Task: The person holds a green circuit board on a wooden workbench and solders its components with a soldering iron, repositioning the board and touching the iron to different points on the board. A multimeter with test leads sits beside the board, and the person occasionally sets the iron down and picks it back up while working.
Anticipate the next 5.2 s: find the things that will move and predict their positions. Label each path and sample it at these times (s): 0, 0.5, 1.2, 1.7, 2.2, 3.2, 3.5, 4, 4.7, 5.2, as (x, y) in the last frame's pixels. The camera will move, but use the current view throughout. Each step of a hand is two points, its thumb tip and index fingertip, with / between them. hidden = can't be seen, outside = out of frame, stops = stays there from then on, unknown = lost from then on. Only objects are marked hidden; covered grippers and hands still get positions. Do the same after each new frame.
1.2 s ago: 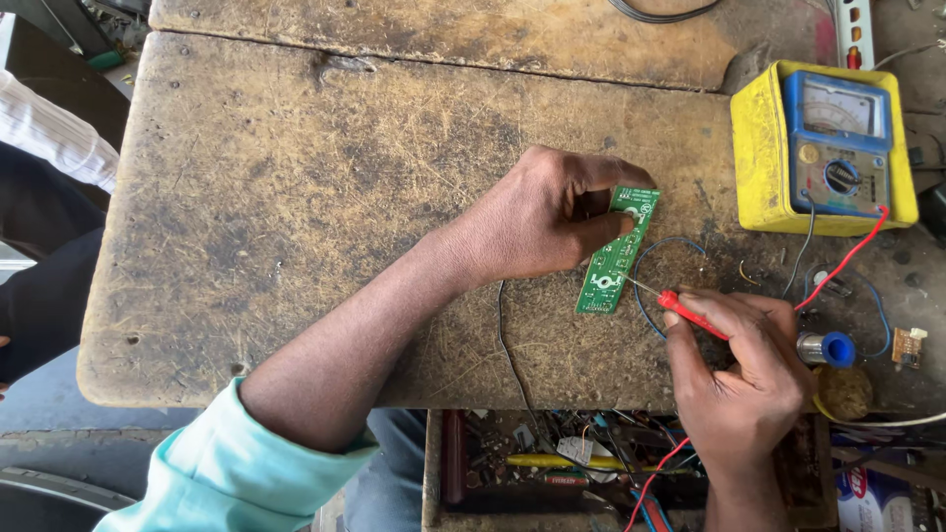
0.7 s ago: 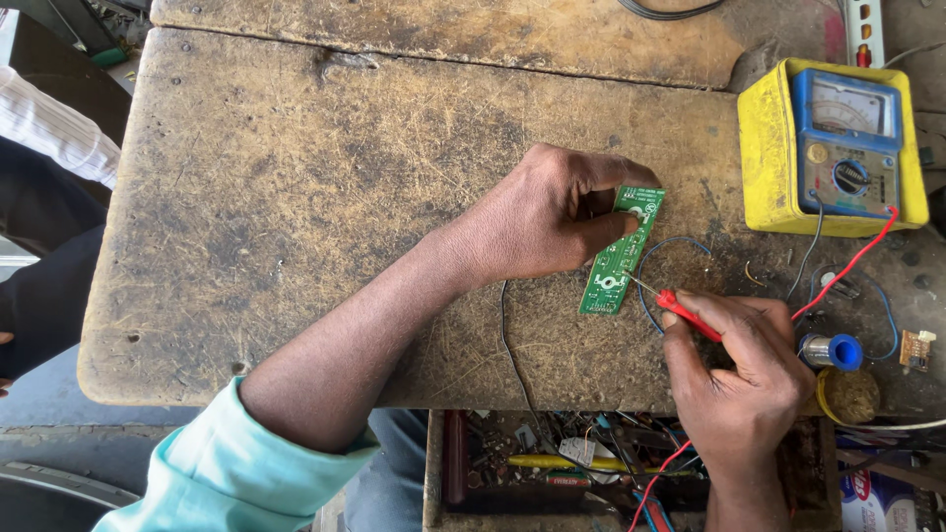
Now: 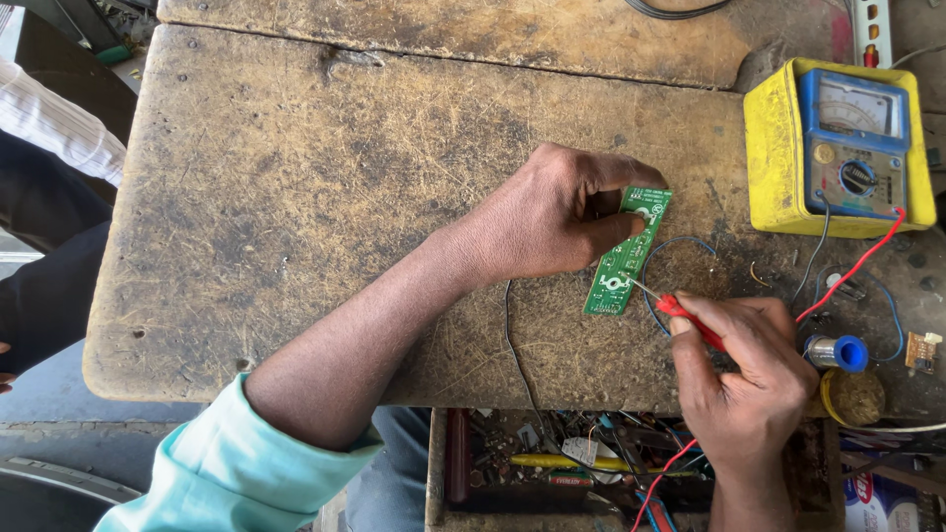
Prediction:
small red-handled screwdriver: (678, 310) (678, 312) (687, 313) outside (900, 329) stops
soldering iron: hidden hidden hidden hidden hidden hidden hidden (849, 418) (777, 374) (775, 373)
left hand: (633, 231)/(659, 188) (634, 231)/(661, 187) (637, 224)/(660, 190) (622, 227)/(647, 200) (625, 229)/(645, 202) (637, 228)/(657, 201) (633, 227)/(649, 195) (638, 241)/(659, 201) stops
right hand: (683, 316)/(687, 301) (686, 314)/(686, 299) (691, 318)/(694, 302) (923, 391)/outside outside outside outside (885, 445)/(909, 437) (824, 419)/(859, 416) (823, 421)/(862, 409)

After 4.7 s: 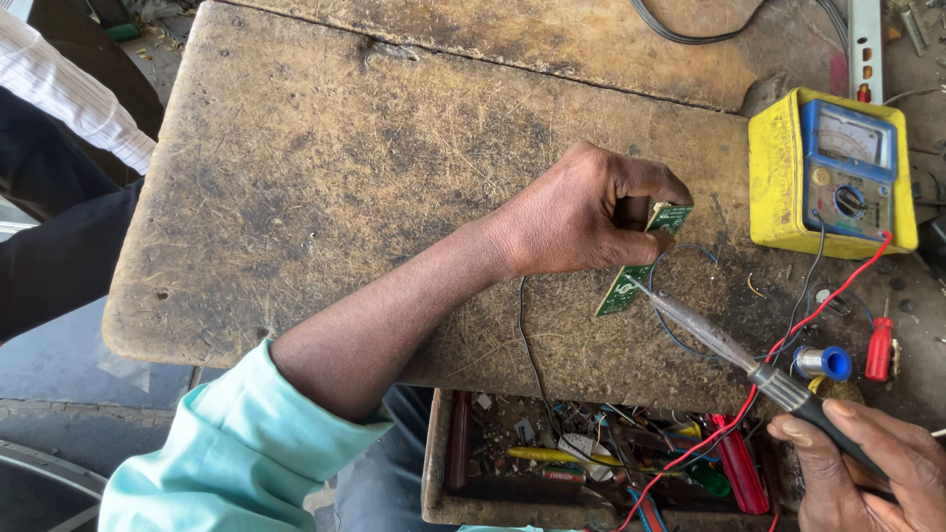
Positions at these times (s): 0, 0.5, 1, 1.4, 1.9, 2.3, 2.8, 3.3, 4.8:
soldering iron: (769, 380) (767, 379) (764, 379) (760, 390) (749, 401) (745, 407) (777, 367) (755, 351) (751, 346)
right hand: (810, 423)/(843, 420) (808, 425)/(846, 415) (807, 423)/(841, 413) (778, 436)/(834, 421) (758, 452)/(813, 437) (775, 459)/(810, 433) (834, 403)/(831, 393) (805, 370)/(798, 361) (805, 358)/(797, 374)

